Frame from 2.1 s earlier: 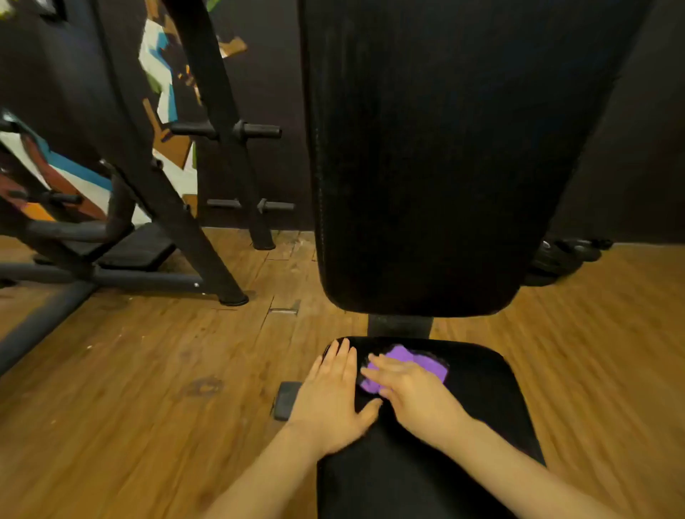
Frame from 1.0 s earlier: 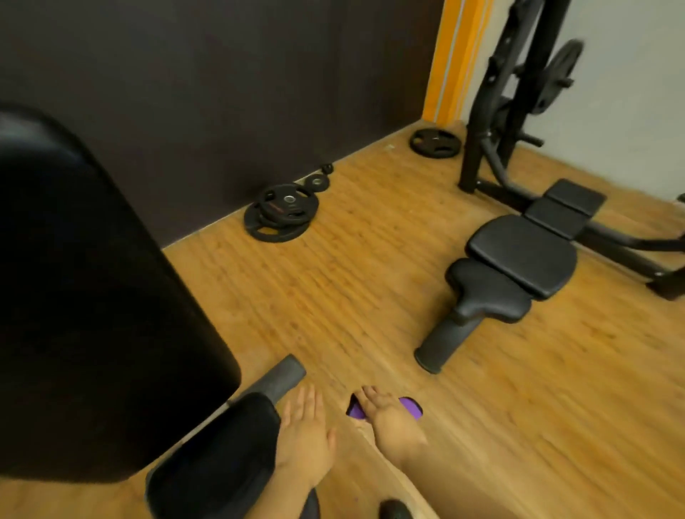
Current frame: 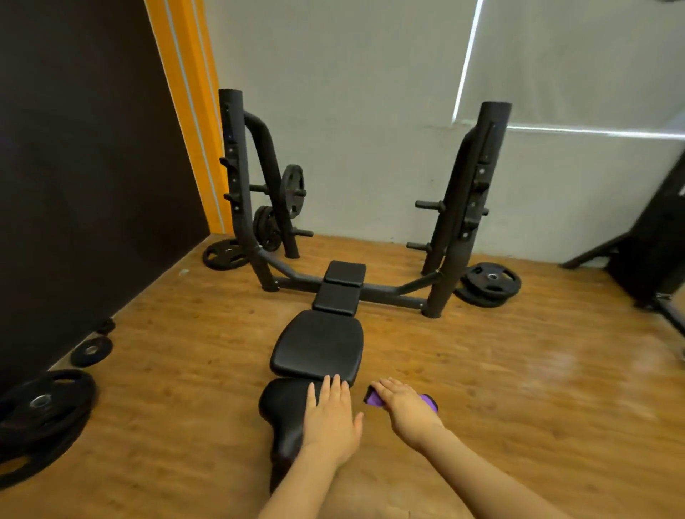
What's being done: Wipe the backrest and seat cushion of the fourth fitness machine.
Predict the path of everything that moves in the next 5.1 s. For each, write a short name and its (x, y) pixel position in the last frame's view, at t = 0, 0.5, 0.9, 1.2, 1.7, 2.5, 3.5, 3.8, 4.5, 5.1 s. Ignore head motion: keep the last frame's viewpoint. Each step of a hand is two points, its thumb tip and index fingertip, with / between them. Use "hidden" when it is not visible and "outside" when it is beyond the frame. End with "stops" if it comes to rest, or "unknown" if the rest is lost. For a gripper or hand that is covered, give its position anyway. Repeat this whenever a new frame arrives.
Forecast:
purple cleaning cloth with black trim: (400, 400) (496, 335) (622, 331) outside outside outside outside outside stops
left hand: (362, 406)/(344, 372) (459, 323)/(449, 304) (589, 314)/(577, 298) outside/(678, 284) outside outside outside outside outside outside
right hand: (394, 397)/(372, 368) (490, 334)/(477, 312) (614, 328)/(597, 309) outside outside outside outside outside outside outside

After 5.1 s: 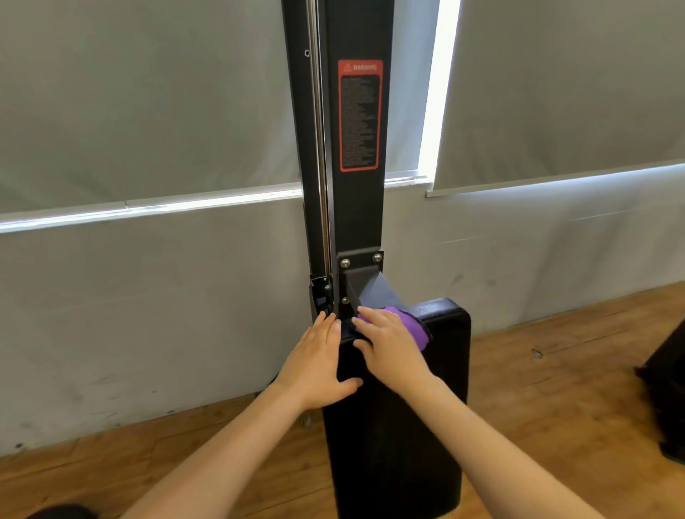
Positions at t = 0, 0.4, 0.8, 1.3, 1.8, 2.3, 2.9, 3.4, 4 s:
purple cleaning cloth with black trim: (400, 325) (454, 317) (396, 318) (364, 334) (432, 306) (376, 337) (384, 342) (356, 359) (383, 345)
left hand: (363, 373)/(342, 309) (363, 376)/(342, 309) (355, 380)/(327, 313) (349, 396)/(322, 324) (339, 393)/(322, 325) (329, 390)/(336, 318) (326, 369)/(343, 313) (322, 373)/(354, 318) (320, 376)/(367, 314)
right hand: (355, 333)/(349, 307) (438, 319)/(421, 305) (388, 336)/(366, 311) (335, 342)/(320, 326) (428, 309)/(423, 296) (349, 345)/(346, 322) (382, 348)/(390, 325) (342, 367)/(346, 340) (373, 355)/(387, 327)

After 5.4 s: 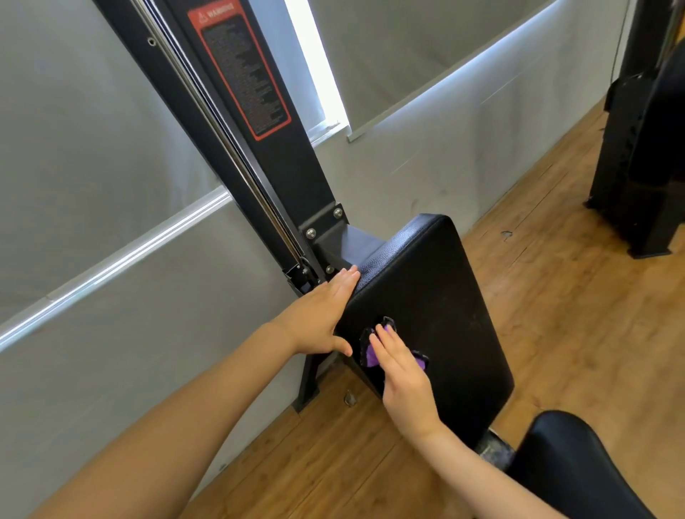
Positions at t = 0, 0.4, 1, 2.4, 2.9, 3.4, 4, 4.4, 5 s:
purple cleaning cloth with black trim: (389, 351) (400, 345) (407, 295) (464, 282) (405, 353) (430, 321) (402, 365) (391, 369) (473, 292)
left hand: (356, 351)/(359, 265) (349, 350)/(358, 265) (353, 350)/(359, 266) (394, 297)/(407, 253) (395, 299)/(409, 253) (394, 299)/(410, 254) (394, 299)/(408, 253) (393, 296)/(407, 253) (377, 332)/(386, 288)
right hand: (384, 375)/(373, 332) (395, 371)/(375, 333) (399, 307)/(405, 275) (462, 283)/(476, 264) (404, 355)/(412, 325) (424, 334)/(438, 307) (401, 392)/(381, 352) (398, 397)/(369, 369) (476, 297)/(472, 272)

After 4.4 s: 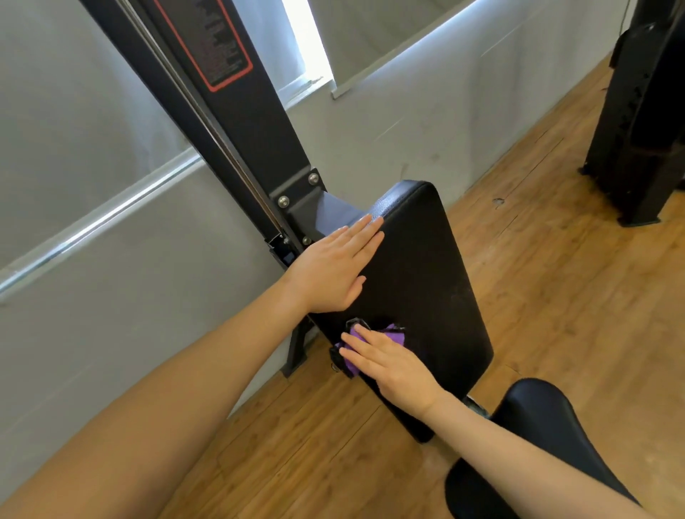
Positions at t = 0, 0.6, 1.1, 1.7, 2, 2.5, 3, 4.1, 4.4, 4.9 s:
purple cleaning cloth with black trim: (366, 345) (455, 266) (395, 362) (421, 292) (428, 294) (394, 350) (397, 351) (392, 373) (454, 332) (418, 368)
left hand: (367, 271)/(383, 224) (351, 308)/(361, 261) (371, 320)/(393, 283) (369, 326)/(384, 282) (372, 324)/(384, 281) stops
right hand: (372, 373)/(342, 346) (458, 271)/(455, 244) (388, 377)/(391, 341) (425, 291)/(436, 262) (415, 314)/(431, 268) (364, 365)/(395, 326) (396, 364)/(391, 333) (383, 396)/(380, 360) (450, 349)/(456, 320) (414, 382)/(423, 350)

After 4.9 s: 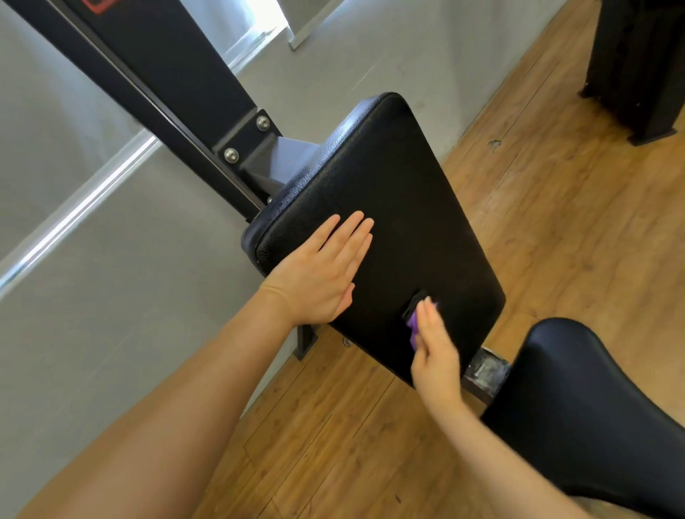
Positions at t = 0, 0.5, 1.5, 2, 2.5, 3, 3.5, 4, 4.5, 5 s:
purple cleaning cloth with black trim: (418, 323) (397, 330) (403, 345) (459, 252) (473, 251) (429, 328) (413, 356) (468, 297) (432, 360) (482, 283)
left hand: (355, 276)/(360, 224) (354, 278)/(360, 225) (366, 288)/(353, 241) (368, 286)/(348, 243) (367, 285)/(351, 243) (368, 287)/(349, 247) (377, 310)/(361, 276) (375, 309)/(361, 276) (377, 309)/(360, 275) (396, 327)/(378, 299)
right hand: (416, 339)/(422, 301) (403, 361)/(375, 325) (398, 363)/(380, 347) (463, 262)/(449, 246) (476, 263)/(471, 244) (425, 346)/(407, 326) (410, 369)/(390, 369) (472, 304)/(461, 289) (433, 369)/(411, 372) (492, 291)/(479, 277)

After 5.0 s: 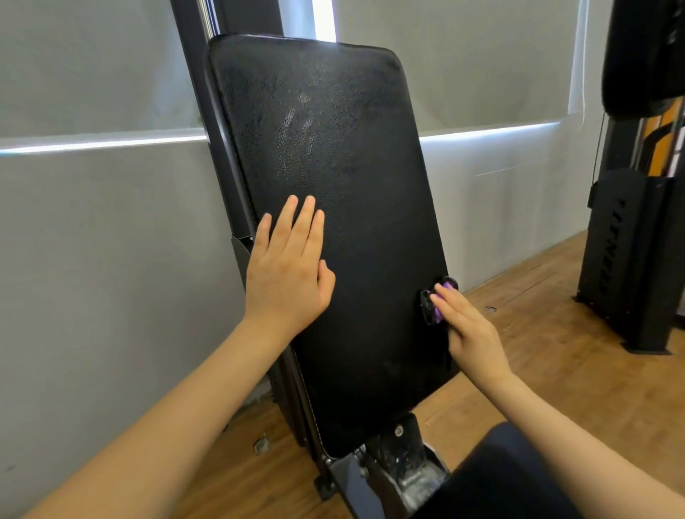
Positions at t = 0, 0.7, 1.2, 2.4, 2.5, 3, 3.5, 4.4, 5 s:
purple cleaning cloth with black trim: (440, 304) (437, 335) (351, 387) (448, 358) (426, 376) (355, 414) (427, 391) (443, 319) (395, 258)
left hand: (317, 256)/(310, 210) (317, 256)/(310, 211) (317, 259)/(311, 213) (317, 261)/(312, 216) (317, 262)/(312, 215) (317, 262)/(312, 216) (316, 262)/(311, 216) (318, 264)/(312, 220) (316, 266)/(313, 223)
right hand: (449, 325)/(437, 288) (421, 350)/(428, 314) (344, 420)/(313, 390) (432, 368)/(449, 330) (404, 388)/(428, 343) (352, 462)/(310, 442) (454, 428)/(395, 409) (447, 346)/(433, 309) (373, 272)/(375, 228)

